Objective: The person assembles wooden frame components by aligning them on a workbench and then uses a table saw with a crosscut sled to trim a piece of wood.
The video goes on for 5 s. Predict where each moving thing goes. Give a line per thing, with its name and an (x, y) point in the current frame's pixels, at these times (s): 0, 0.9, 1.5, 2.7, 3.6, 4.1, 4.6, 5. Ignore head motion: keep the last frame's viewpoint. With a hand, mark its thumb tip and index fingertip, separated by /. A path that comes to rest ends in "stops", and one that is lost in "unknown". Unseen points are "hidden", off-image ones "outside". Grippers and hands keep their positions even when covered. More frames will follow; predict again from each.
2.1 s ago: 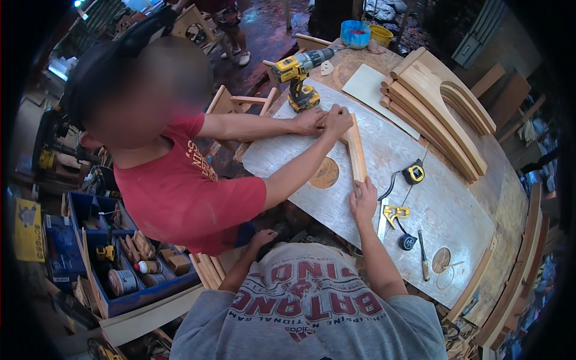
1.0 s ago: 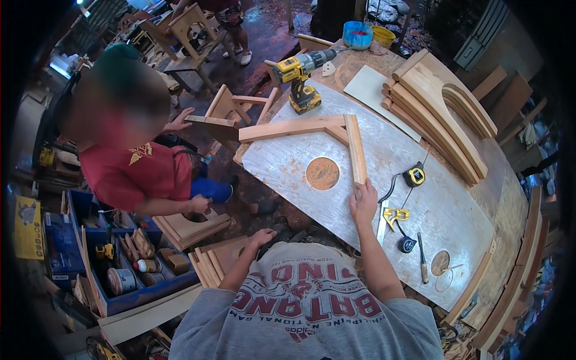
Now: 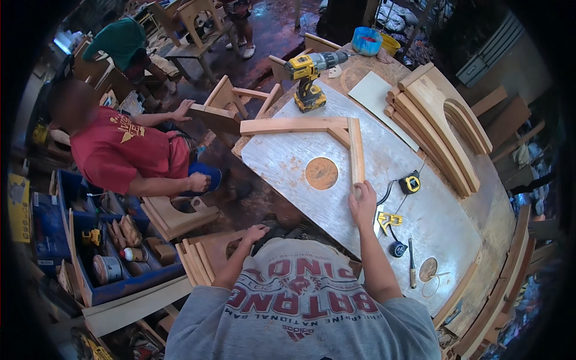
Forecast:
left hand: (269, 228)/(267, 227) (266, 227)/(266, 227) (264, 227)/(264, 227) (264, 228)/(262, 228) (261, 228)/(261, 228) (261, 225)/(261, 226) (269, 213)/(267, 216) (297, 163)/(297, 152)
right hand: (354, 195)/(359, 184) (342, 178)/(344, 168) (338, 175)/(344, 161) (331, 181)/(337, 168) (328, 171)/(334, 148) (301, 230)/(296, 224) (308, 210)/(311, 214) (326, 178)/(324, 188)

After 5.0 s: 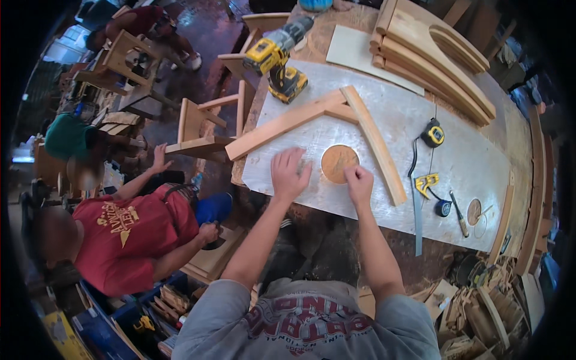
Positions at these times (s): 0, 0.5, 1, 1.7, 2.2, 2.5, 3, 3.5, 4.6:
left hand: (308, 166)/(304, 153) (324, 125)/(315, 104) (323, 124)/(318, 107) (323, 124)/(316, 105) (324, 207)/(325, 197) (329, 246)/(325, 239) (390, 277)/(386, 271) (434, 275)/(428, 269) (474, 288)/(470, 284)
right hand: (346, 166)/(348, 178) (372, 93)/(370, 108) (353, 111)/(354, 120) (370, 160)/(366, 168) (340, 261)/(336, 262) (375, 267)/(371, 267) (401, 297)/(398, 298) (425, 301)/(424, 298) (476, 319)/(477, 316)

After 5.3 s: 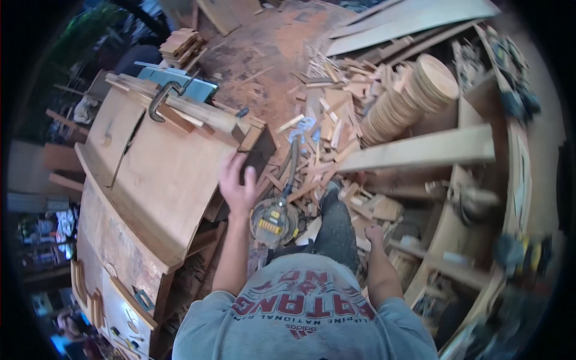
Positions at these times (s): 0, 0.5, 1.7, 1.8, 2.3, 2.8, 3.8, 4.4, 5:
left hand: (250, 170)/(243, 159) (226, 131)/(205, 123) (255, 47)/(252, 50) (239, 45)/(234, 49) (221, 54)/(221, 65) (206, 52)/(205, 62) (135, 108)/(139, 116) (141, 107)/(148, 112) (141, 107)/(149, 111)
right hand: (368, 227)/(368, 229) (357, 151)/(352, 151) (290, 37)/(288, 38) (297, 42)/(297, 44) (256, 34)/(259, 34) (194, 49)/(199, 46) (117, 128)/(118, 132) (140, 120)/(143, 125) (141, 120)/(144, 127)

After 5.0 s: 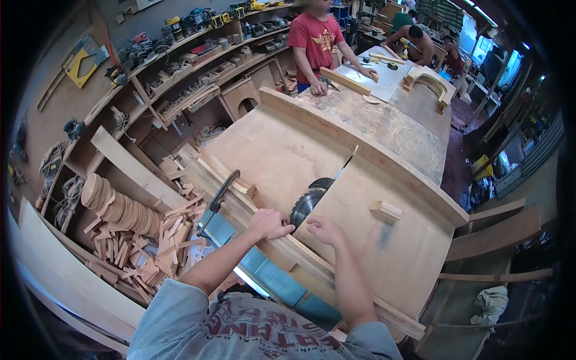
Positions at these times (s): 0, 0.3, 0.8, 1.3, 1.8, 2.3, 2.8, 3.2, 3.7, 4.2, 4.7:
left hand: (292, 229)/(285, 227) (292, 229)/(285, 226) (292, 228)/(285, 226) (292, 228)/(284, 225) (291, 228)/(284, 225) (292, 227)/(284, 225) (292, 227)/(284, 225) (301, 199)/(299, 193) (296, 224)/(298, 213) (233, 269)/(242, 266) (230, 193)/(233, 180)
right hand: (309, 228)/(309, 222) (311, 227)/(311, 221) (310, 228)/(310, 221) (310, 228)/(310, 221) (310, 228)/(310, 221) (309, 229)/(309, 221) (309, 229)/(310, 221) (323, 206)/(333, 194) (334, 231)/(347, 218) (331, 259)/(335, 256) (331, 267)/(334, 266)

